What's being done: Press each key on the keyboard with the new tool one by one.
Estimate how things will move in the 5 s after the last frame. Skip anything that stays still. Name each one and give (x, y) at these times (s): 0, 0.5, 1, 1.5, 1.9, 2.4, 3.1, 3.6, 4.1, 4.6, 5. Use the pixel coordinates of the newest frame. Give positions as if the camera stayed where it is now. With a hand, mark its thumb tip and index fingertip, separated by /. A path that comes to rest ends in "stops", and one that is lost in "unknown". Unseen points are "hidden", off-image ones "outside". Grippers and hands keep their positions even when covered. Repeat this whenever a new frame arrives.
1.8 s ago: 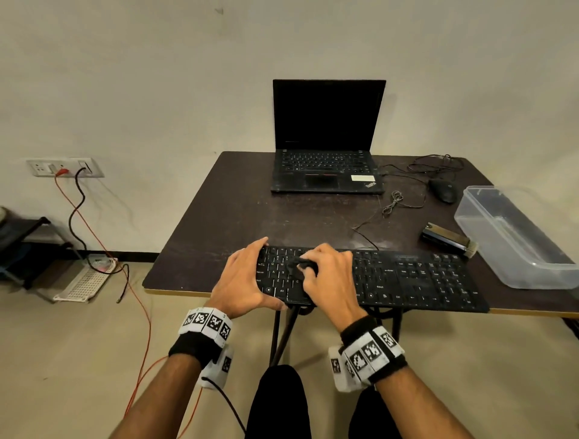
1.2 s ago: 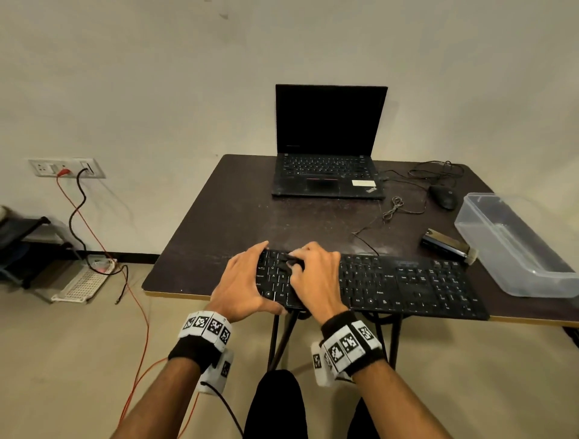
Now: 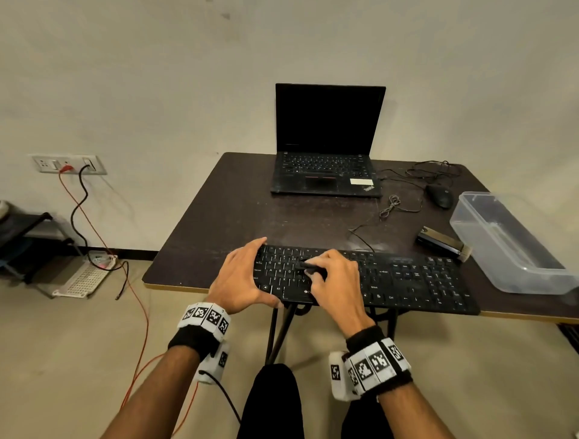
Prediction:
small black handheld tool: (312, 269) (305, 281) (306, 287) (313, 288) (316, 260) (302, 250) (320, 256) (336, 259) (334, 279) (316, 288) (304, 301)
right hand: (314, 269)/(303, 260) (309, 282)/(295, 272) (311, 292)/(296, 280) (318, 290)/(303, 281) (321, 263)/(312, 254) (307, 253)/(297, 248) (324, 259)/(312, 251) (337, 261)/(328, 251) (338, 284)/(324, 271) (320, 292)/(306, 282) (311, 305)/(294, 296)

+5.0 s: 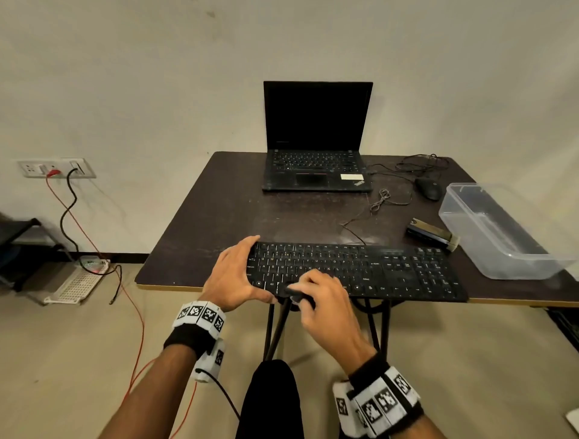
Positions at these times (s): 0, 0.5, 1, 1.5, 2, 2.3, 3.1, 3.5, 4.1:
small black handheld tool: (298, 295) (330, 279) (330, 269) (317, 256) (317, 259) (321, 270) (326, 289) (346, 279) (355, 266)
right hand: (304, 299)/(288, 291) (330, 283)/(320, 273) (333, 273)/(322, 262) (321, 259)/(311, 250) (320, 261)/(309, 250) (326, 274)/(313, 260) (333, 300)/(320, 282) (349, 290)/(339, 272) (357, 273)/(347, 261)

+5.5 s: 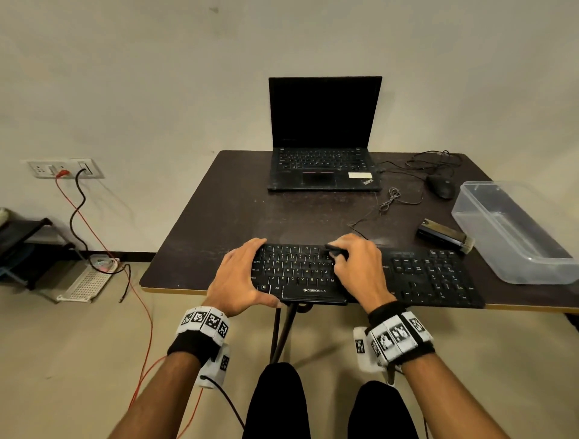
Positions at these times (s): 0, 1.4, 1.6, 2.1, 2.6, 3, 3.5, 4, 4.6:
small black handheld tool: (337, 252) (369, 280) (372, 280) (366, 282) (361, 267) (348, 263) (348, 260) (356, 249) (353, 250)
left hand: (282, 306)/(265, 241) (281, 307)/(266, 243) (282, 306)/(267, 244) (319, 312)/(303, 234) (330, 306)/(310, 240) (331, 308)/(312, 243) stops
right hand: (338, 255)/(327, 247) (374, 291)/(363, 276) (375, 291)/(363, 276) (359, 290)/(361, 271) (355, 270)/(353, 267) (344, 263)/(345, 260) (346, 261)/(344, 258) (353, 250)/(351, 247) (350, 251)/(347, 249)

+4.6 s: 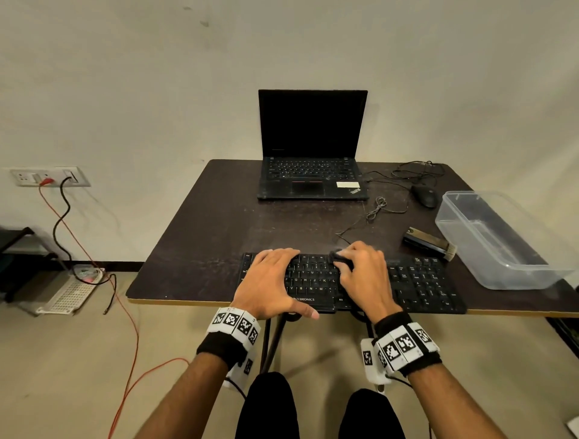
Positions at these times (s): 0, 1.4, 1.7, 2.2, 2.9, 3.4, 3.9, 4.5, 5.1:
small black handheld tool: (340, 259) (362, 301) (362, 303) (358, 296) (373, 272) (349, 263) (370, 257) (367, 259) (395, 259)
right hand: (337, 260)/(335, 258) (360, 303)/(357, 296) (357, 304)/(354, 300) (353, 297)/(350, 289) (369, 273)/(367, 267) (347, 263)/(343, 262) (370, 259)/(367, 255) (367, 258)/(364, 256) (393, 258)/(389, 254)

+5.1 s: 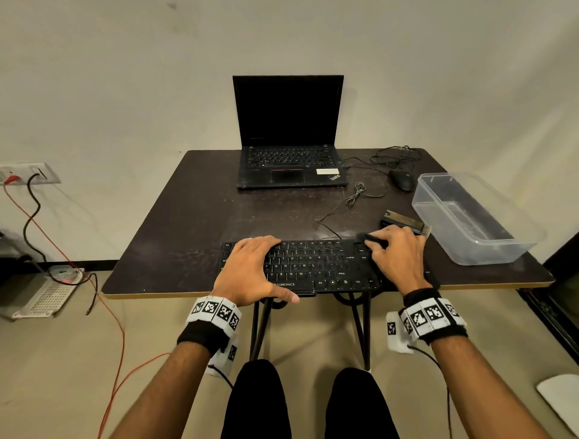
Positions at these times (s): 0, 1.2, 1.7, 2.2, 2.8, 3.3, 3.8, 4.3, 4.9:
small black handheld tool: (374, 241) (382, 242) (371, 247) (364, 257) (380, 254) (379, 263) (378, 272) (362, 285) (368, 283)
left hand: (299, 299)/(282, 242) (298, 299)/(282, 244) (298, 299)/(282, 242) (299, 300)/(282, 243) (299, 299)/(283, 244) (299, 299)/(284, 245) (298, 300)/(283, 244) (298, 300)/(282, 245) (326, 300)/(303, 236)
right hand: (371, 240)/(368, 236) (380, 242)/(377, 238) (367, 247)/(364, 243) (359, 256)/(356, 251) (377, 257)/(373, 251) (373, 265)/(371, 258) (373, 272)/(370, 267) (357, 284)/(354, 281) (364, 282)/(362, 278)

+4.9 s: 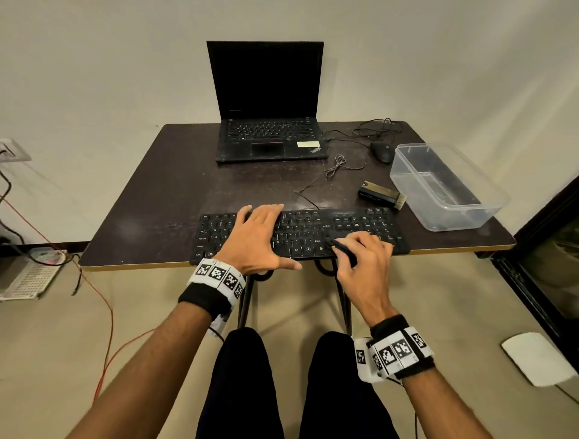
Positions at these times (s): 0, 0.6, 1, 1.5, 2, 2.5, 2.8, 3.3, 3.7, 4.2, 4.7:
small black handheld tool: (342, 249) (346, 250) (369, 239) (377, 244) (361, 233) (347, 231) (370, 242) (366, 248) (388, 239) (396, 241) (381, 230)
right hand: (338, 248)/(336, 245) (341, 248)/(339, 245) (362, 239)/(361, 237) (372, 243)/(369, 240) (353, 233)/(351, 232) (341, 230)/(339, 227) (362, 240)/(361, 236) (363, 245)/(360, 242) (382, 240)/(382, 235) (388, 242)/(387, 236) (373, 229)/(372, 224)

